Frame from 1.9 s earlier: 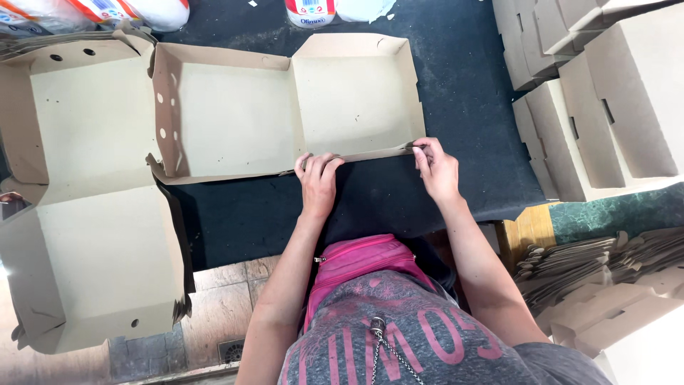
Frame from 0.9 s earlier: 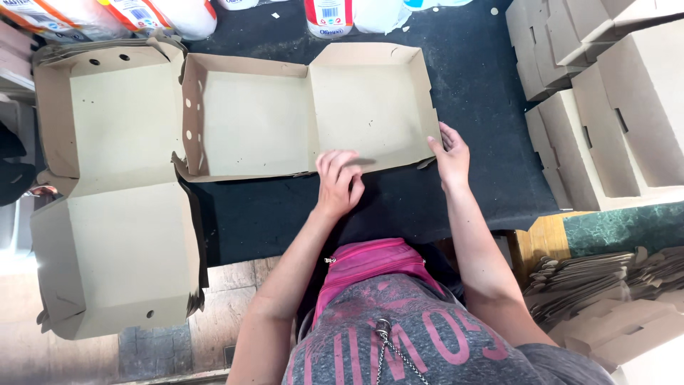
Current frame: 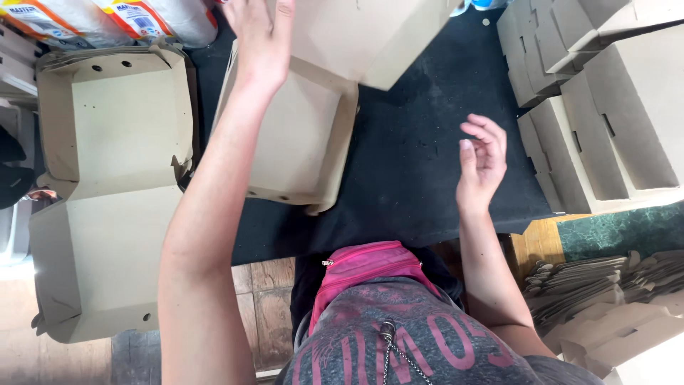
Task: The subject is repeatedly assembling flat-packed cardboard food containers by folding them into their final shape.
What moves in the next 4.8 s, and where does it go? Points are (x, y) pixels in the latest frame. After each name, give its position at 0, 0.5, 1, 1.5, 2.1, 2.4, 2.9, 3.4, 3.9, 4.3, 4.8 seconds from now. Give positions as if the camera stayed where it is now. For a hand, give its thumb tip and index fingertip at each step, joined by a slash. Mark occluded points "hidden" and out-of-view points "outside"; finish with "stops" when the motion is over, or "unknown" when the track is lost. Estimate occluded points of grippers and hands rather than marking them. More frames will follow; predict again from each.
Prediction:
brown cardboard clamshell box: (315, 70) (268, 70) (318, 85) (339, 97) (342, 98) (342, 102) (340, 105) (336, 108) (343, 111) (349, 115) (316, 137)
left hand: outside (164, 127)/(188, 94) (249, 165)/(274, 151) (362, 156)/(363, 146) (364, 150)/(365, 149) (360, 152)/(358, 149) (286, 179)/(271, 178) (248, 163)/(247, 162) (231, 176)/(230, 177) (222, 153)/(227, 147) (190, 191)/(189, 177)
right hand: (468, 138)/(463, 128) (348, 194)/(342, 184) (400, 157)/(398, 152) (427, 151)/(425, 145) (425, 147)/(422, 142) (443, 149)/(441, 142) (383, 167)/(376, 160) (334, 169)/(321, 167) (344, 166)/(332, 168) (369, 190)/(367, 168) (436, 171)/(427, 163)

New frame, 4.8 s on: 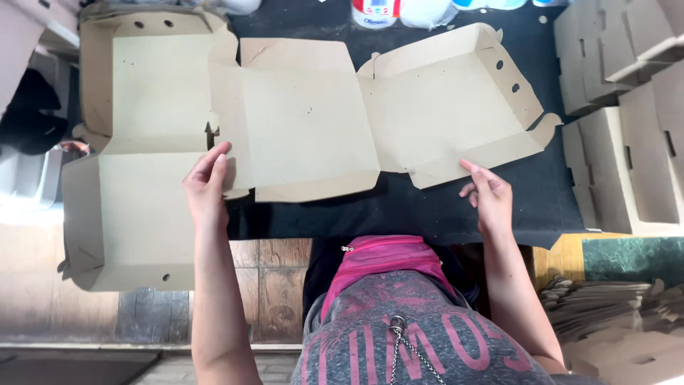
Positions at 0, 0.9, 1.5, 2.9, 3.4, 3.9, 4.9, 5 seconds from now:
brown cardboard clamshell box: (367, 118) (171, 164) (163, 145) (156, 148) stops
brown cardboard clamshell box: (671, 139) (671, 139) (671, 139) (671, 139) (671, 139) outside (403, 105) (407, 109)
left hand: (225, 159)/(225, 145) (131, 329)/(115, 328) (174, 292)/(160, 285) (431, 172)/(435, 158) (427, 171)/(433, 160) (427, 170)/(432, 162) (373, 143)/(382, 127) (378, 139)/(387, 122)
right hand: (473, 170)/(464, 160) (222, 118)/(213, 99) (220, 196)/(209, 171) outside (668, 196)/outside outside (454, 135)/(487, 89) (460, 133)/(489, 83)

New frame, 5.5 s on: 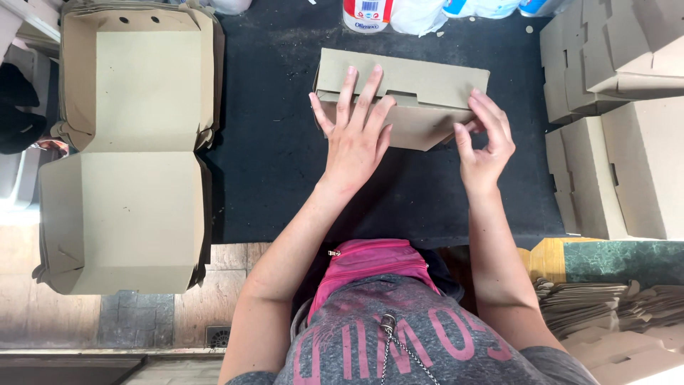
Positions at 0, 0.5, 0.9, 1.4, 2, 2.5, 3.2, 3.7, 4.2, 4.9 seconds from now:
brown cardboard clamshell box: (402, 98) (403, 81) (396, 92) (397, 94) (397, 96) (400, 99) (384, 125) (404, 116) (407, 101) (402, 103)
left hand: (381, 122)/(392, 107) (375, 129)/(371, 103) (360, 140)/(344, 90) (362, 144)/(349, 98) (338, 122)/(337, 105) (342, 122)/(339, 125) (332, 203)/(344, 185) (272, 171)/(272, 164) (355, 166)/(358, 165) (350, 154)/(356, 155)
right hand: (460, 117)/(475, 97) (471, 115)/(452, 111) (470, 105)/(469, 97) (475, 96)/(471, 108) (519, 100)/(499, 90) (519, 106)/(498, 109) (449, 78)/(449, 86) (497, 127)/(494, 119) (446, 163)/(448, 156) (386, 166)/(384, 157)

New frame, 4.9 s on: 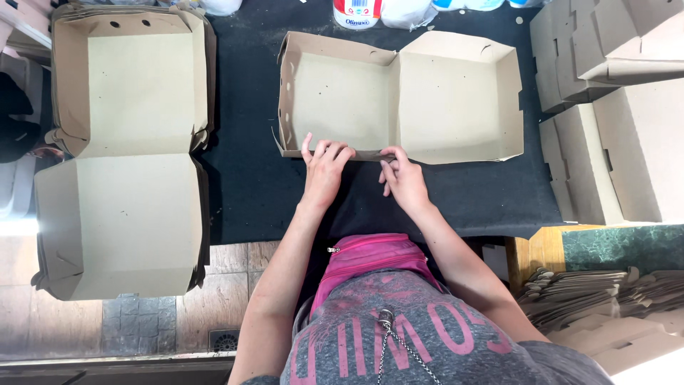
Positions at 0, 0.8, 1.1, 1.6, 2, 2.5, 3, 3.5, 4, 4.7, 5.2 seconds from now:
brown cardboard clamshell box: (395, 102) (395, 99) (398, 100) (400, 100) (401, 99) (359, 105) (328, 109) (330, 110) (331, 110) (336, 111) (350, 99)
left hand: (345, 155)/(352, 156) (349, 152)/(354, 153) (363, 153)/(367, 154) (368, 153)/(375, 154) (365, 150)/(374, 151) (308, 159)/(318, 156) (365, 179)/(375, 175) (392, 158)/(397, 156) (392, 156)/(396, 157) (394, 79)/(390, 75) (401, 0)/(379, 23)
right hand: (383, 165)/(380, 156) (384, 159)/(377, 155) (389, 158)/(384, 154) (395, 157)/(387, 155) (396, 157)/(389, 154) (429, 167)/(434, 151) (402, 164)/(399, 162) (442, 156)/(446, 152) (437, 155)/(439, 155) (478, 162)/(492, 142) (487, 160)/(498, 145)

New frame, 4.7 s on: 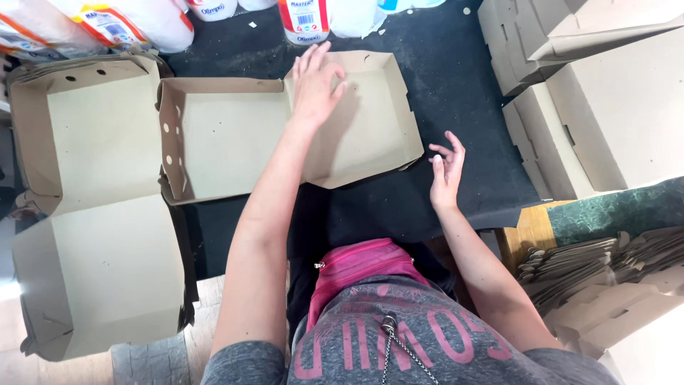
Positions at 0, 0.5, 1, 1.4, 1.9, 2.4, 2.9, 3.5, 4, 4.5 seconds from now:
brown cardboard clamshell box: (294, 128) (302, 116) (240, 88) (251, 103) (300, 119) (298, 119) (305, 117) (319, 123) stops
left hand: (345, 88)/(340, 85) (330, 16)/(317, 39) (48, 38)/outside (128, 228)/(148, 163) (279, 200)/(266, 183) (318, 160)/(320, 161) (327, 162)/(326, 163) (270, 189)/(267, 191) (229, 186)/(232, 182) (209, 195)/(211, 195)
right hand: (437, 157)/(448, 134) (446, 153)/(455, 137) (414, 154)/(411, 144) (328, 240)/(315, 220) (388, 177)/(382, 167) (396, 162)/(381, 167) (395, 163)/(380, 168) (424, 165)/(412, 165) (293, 194)/(281, 183) (290, 188)/(282, 182)

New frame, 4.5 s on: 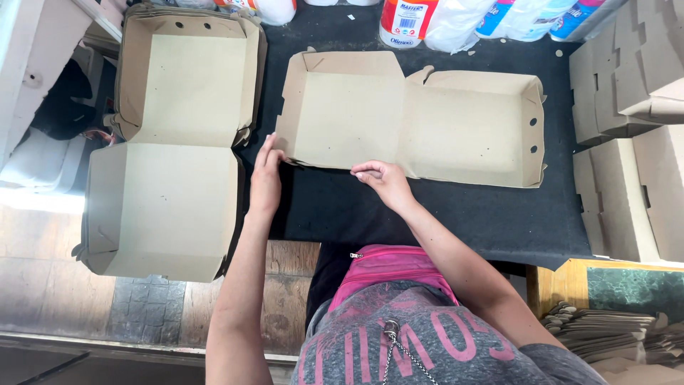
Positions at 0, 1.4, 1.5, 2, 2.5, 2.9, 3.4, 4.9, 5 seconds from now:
brown cardboard clamshell box: (404, 123) (312, 162) (280, 162) (186, 155) (182, 144) (186, 146) (185, 132) stops
brown cardboard clamshell box: (662, 195) (662, 195) (662, 195) (662, 195) (662, 195) (662, 195) (662, 195) (662, 195) outside
left hand: (282, 162)/(284, 162) (178, 280)/(166, 263) (158, 305)/(144, 291) (142, 314)/(121, 310) (171, 283)/(150, 283) (189, 270)/(156, 273) (222, 206)/(184, 193) (453, 178)/(460, 155) (452, 178)/(460, 156)
right hand: (358, 175)/(352, 168) (431, 170)/(435, 154) (402, 151)/(405, 133) (274, 85)/(262, 66) (234, 110)/(234, 87) (220, 208)/(207, 195) (326, 177)/(315, 167) (683, 246)/outside outside

